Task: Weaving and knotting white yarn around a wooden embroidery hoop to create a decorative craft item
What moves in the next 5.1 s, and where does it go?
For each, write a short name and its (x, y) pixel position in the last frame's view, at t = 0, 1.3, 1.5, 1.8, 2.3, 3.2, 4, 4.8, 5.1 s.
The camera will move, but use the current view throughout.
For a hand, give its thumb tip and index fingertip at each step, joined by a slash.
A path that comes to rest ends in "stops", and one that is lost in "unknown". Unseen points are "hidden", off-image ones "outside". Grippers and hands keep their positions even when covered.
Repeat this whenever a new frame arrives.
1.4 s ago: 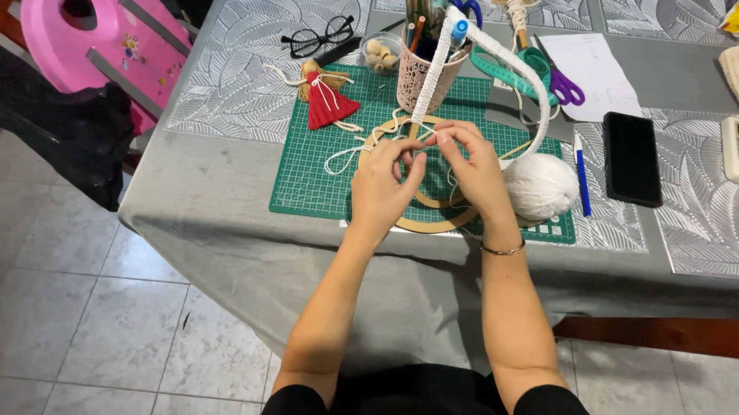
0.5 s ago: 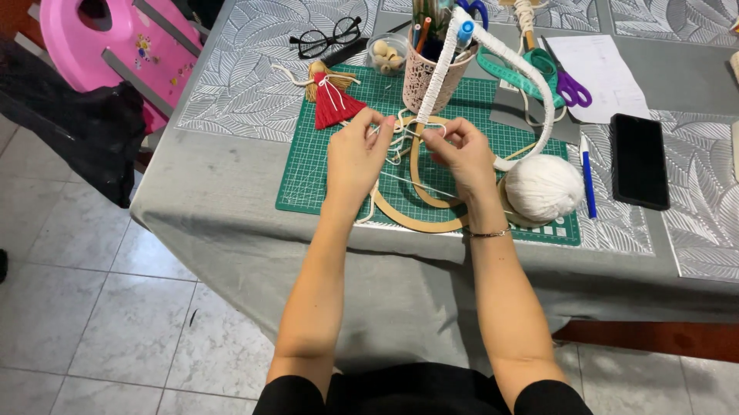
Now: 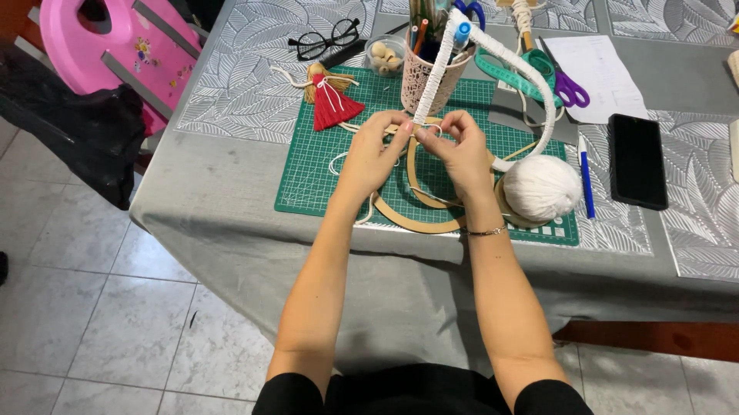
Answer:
white yarn strand: (416, 129) (410, 134) (410, 130) (411, 131) (420, 133) (464, 153) (466, 181) (428, 128) (426, 128)
left hand: (412, 126)/(412, 124) (405, 136)/(409, 127) (408, 133)/(414, 122) (415, 134)/(416, 120) (406, 125)/(409, 124) (371, 119)/(375, 129) (387, 125)/(376, 110) (414, 124)/(415, 127) (409, 122)/(410, 130)
right hand: (419, 131)/(444, 127) (425, 138)/(432, 132) (422, 138)/(422, 127) (411, 143)/(415, 131) (446, 124)/(435, 124) (628, 175)/(601, 184) (542, 181)/(551, 165) (440, 131)/(441, 131) (442, 132)/(444, 132)

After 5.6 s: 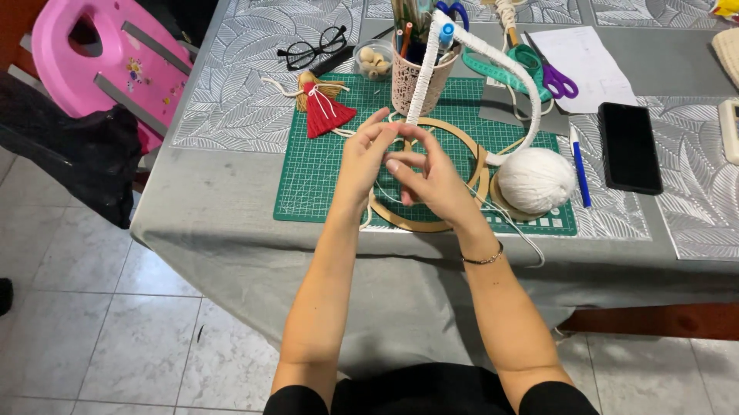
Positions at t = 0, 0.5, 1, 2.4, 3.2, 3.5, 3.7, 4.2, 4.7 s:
white yarn strand: (401, 133) (418, 141) (421, 134) (407, 133) stops
left hand: (393, 129)/(407, 128) (389, 121)/(393, 135) (410, 136)/(386, 147) (403, 133)/(398, 126) (400, 134)/(398, 133) (399, 128)/(400, 129) (397, 129)/(398, 132) (393, 127)/(390, 123) (400, 132)/(396, 133)
right hand: (390, 165)/(400, 129) (442, 134)/(432, 154) (446, 131)/(443, 136) (406, 136)/(413, 128) (427, 122)/(417, 120) (404, 129)/(399, 121) (399, 123)/(394, 123) (404, 123)/(406, 132) (402, 124)/(409, 134)

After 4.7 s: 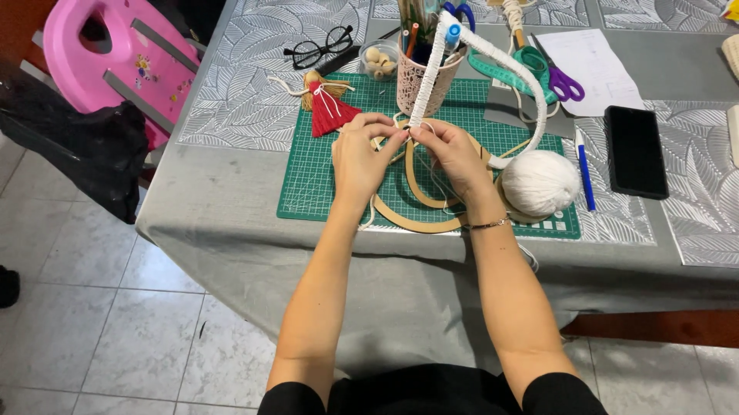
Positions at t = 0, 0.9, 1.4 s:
white yarn strand: (412, 136) (330, 151) (397, 141)
left hand: (406, 133)/(402, 134) (174, 177)/(188, 211) (387, 139)/(379, 119)

